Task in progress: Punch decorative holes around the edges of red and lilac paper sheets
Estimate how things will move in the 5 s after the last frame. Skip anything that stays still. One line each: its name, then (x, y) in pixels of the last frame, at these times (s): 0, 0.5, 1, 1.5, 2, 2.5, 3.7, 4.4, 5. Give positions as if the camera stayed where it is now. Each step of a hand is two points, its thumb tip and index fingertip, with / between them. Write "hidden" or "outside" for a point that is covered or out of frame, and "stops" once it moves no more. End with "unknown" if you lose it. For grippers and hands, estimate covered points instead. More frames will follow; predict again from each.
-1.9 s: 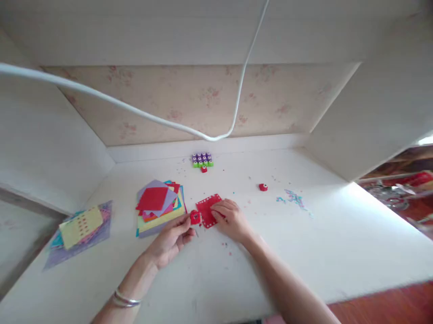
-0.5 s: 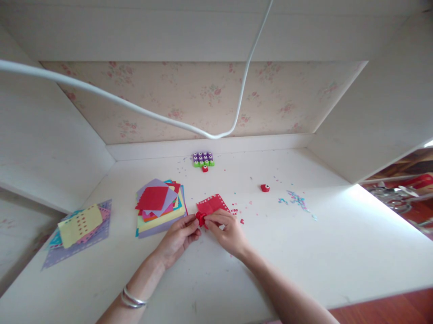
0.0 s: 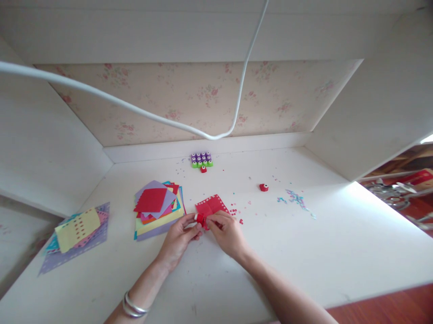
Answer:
red craft punch: (200, 219) (200, 220) (200, 218) (196, 217) (236, 202) (253, 186) (255, 189) stops
red craft punch: (203, 169) (203, 169) (203, 169) (203, 169) (203, 169) (203, 169) (203, 169) (200, 187) (197, 207)
red paper sheet with punched border: (212, 208) (212, 208) (212, 208) (212, 208) (212, 208) (212, 208) (212, 208) (218, 210) (223, 214)
left hand: (202, 225)/(199, 216) (204, 227)/(200, 220) (203, 224)/(200, 217) (196, 223)/(196, 214) (237, 207)/(237, 198) (256, 189)/(254, 185) (235, 182)/(239, 181) (205, 174)/(207, 174) (197, 210)/(200, 201)
right hand: (209, 220)/(206, 228) (210, 222)/(208, 227) (211, 219)/(208, 224) (232, 201)/(229, 204) (285, 190)/(279, 187) (269, 191)/(264, 182) (266, 189)/(259, 181) (228, 208)/(226, 203) (231, 206)/(229, 201)

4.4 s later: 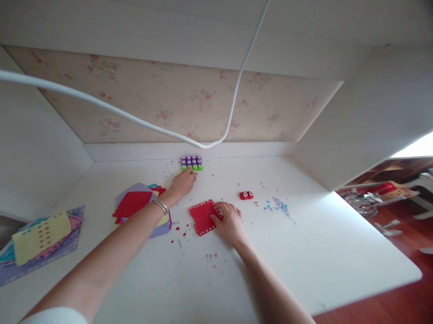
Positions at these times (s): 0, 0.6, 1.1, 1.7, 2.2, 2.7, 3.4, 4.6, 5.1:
red craft punch: (188, 192) (182, 214) (184, 218) (184, 218) (184, 219) stops
red paper sheet with punched border: (204, 217) (208, 221) (203, 218) (201, 218) (202, 219) (201, 220) (198, 224) stops
left hand: (194, 179)/(196, 179) (182, 216)/(186, 207) (183, 223)/(184, 214) (183, 224)/(184, 215) (183, 223)/(185, 215) (185, 225)/(187, 214) stops
right hand: (214, 215)/(213, 209) (218, 213)/(216, 208) (212, 211)/(211, 207) (210, 212)/(209, 207) (211, 213)/(210, 208) (209, 216)/(207, 209) (202, 224)/(198, 213) stops

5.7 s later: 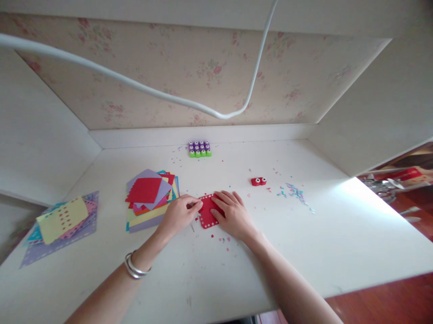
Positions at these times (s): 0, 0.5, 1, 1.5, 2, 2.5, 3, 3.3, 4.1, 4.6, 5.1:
red craft punch: (198, 206) hidden hidden hidden (195, 209) (189, 206) (203, 200) (216, 197) hidden hidden (266, 180)
left hand: (201, 203)/(202, 206) (202, 207)/(200, 206) (200, 207)/(198, 206) (202, 207)/(200, 207) (197, 204)/(198, 207) (188, 211)/(189, 202) (204, 208)/(206, 205) (218, 203)/(218, 195) (195, 208)/(197, 206) (194, 191)/(198, 190) (186, 160)/(197, 153)
right hand: (215, 210)/(211, 200) (215, 210)/(211, 199) (215, 211)/(211, 200) (216, 211)/(211, 200) (217, 210)/(212, 200) (217, 209)/(211, 200) (221, 203)/(215, 195) (226, 203)/(219, 193) (251, 186)/(252, 182) (247, 183)/(252, 177) (219, 205)/(222, 190)

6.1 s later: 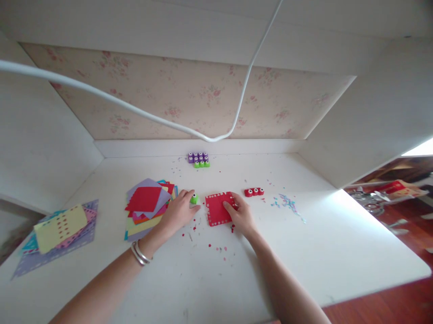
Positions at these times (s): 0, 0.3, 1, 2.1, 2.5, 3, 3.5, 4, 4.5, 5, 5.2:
green craft punch: (194, 200) (199, 201) (202, 206) (203, 206) (203, 206) (203, 206) (203, 208) (196, 209) stops
red paper sheet with punched border: (220, 209) (221, 208) (220, 210) (219, 212) (218, 213) (217, 213) (216, 213) (221, 211) (205, 233) (95, 219) (62, 219)
left hand: (197, 204)/(196, 192) (198, 204)/(201, 197) (199, 210)/(202, 202) (202, 211)/(204, 202) (203, 210)/(205, 202) (205, 205)/(205, 206) (206, 208)/(205, 207) (200, 204)/(199, 206) (192, 226)/(193, 218) (73, 227)/(79, 221) (38, 226)/(33, 222)
right hand: (227, 202)/(227, 194) (228, 202)/(227, 195) (225, 203)/(224, 197) (223, 207)/(223, 198) (222, 207)/(222, 199) (222, 208)/(220, 199) (222, 208)/(221, 199) (227, 206)/(226, 198) (210, 222)/(207, 209) (209, 222)/(206, 216) (207, 221)/(205, 217)

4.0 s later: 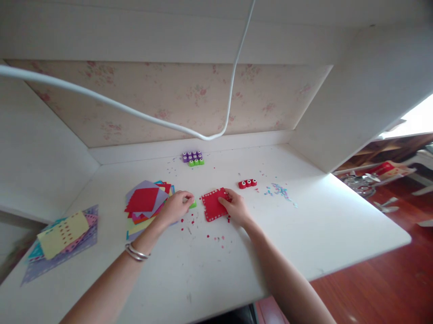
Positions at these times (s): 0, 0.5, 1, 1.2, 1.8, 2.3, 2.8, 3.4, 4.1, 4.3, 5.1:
green craft punch: (193, 204) (192, 204) (192, 204) (192, 204) (192, 204) (192, 204) (190, 204) (239, 178) stops
red paper sheet with punched border: (216, 204) (202, 223) (97, 222) (63, 226) (66, 229) stops
red paper sheet with one notched edge: (142, 200) (142, 200) (142, 200) (142, 200) (142, 200) (138, 194) (165, 211) (191, 227) (199, 216) (201, 203) (208, 201)
left hand: (195, 199)/(194, 201) (187, 218)/(188, 212) (75, 231)/(80, 226) (41, 234)/(36, 231) (129, 213)/(133, 204) (126, 206)/(132, 203) (151, 220)/(155, 215) (174, 237)/(180, 230) (186, 218)/(193, 213) (188, 201)/(194, 198) (188, 169)/(194, 161)
right hand: (221, 199)/(220, 191) (204, 213)/(201, 202) (204, 214)/(202, 210) (202, 213)/(201, 211) (203, 214)/(202, 212) (204, 215)/(202, 213) (195, 205)/(184, 203) (240, 176)/(241, 177) (221, 185)/(219, 183) (210, 197)/(210, 191) (215, 196)/(214, 194)

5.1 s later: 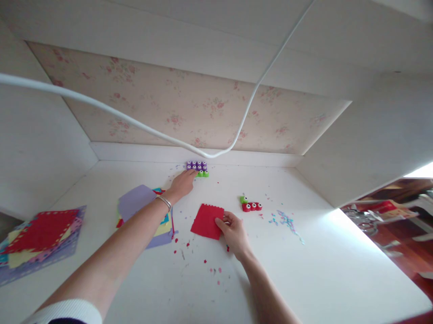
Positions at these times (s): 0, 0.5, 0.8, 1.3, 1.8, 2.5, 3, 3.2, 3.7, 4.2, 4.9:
green craft punch: (195, 174) (190, 186) (185, 200) (187, 216) (185, 223) (186, 221) (188, 220) (188, 217) (185, 226) (187, 220) (189, 219)
left hand: (191, 180)/(199, 173) (192, 187)/(194, 185) (188, 202)/(190, 197) (183, 219)/(190, 212) (174, 222)/(190, 211) (186, 225)/(190, 217) (187, 225)/(189, 215) (186, 223)/(189, 211) (185, 231)/(194, 221) (186, 224)/(189, 216) (187, 225)/(190, 214)
right hand: (217, 217)/(216, 215) (217, 219)/(214, 218) (217, 219)/(215, 218) (217, 220)/(215, 225) (217, 217)/(214, 221) (217, 218)/(213, 221) (217, 219)/(213, 222) (217, 219)/(213, 221) (217, 219)/(213, 221) (217, 219)/(213, 222) (215, 222)/(212, 225)

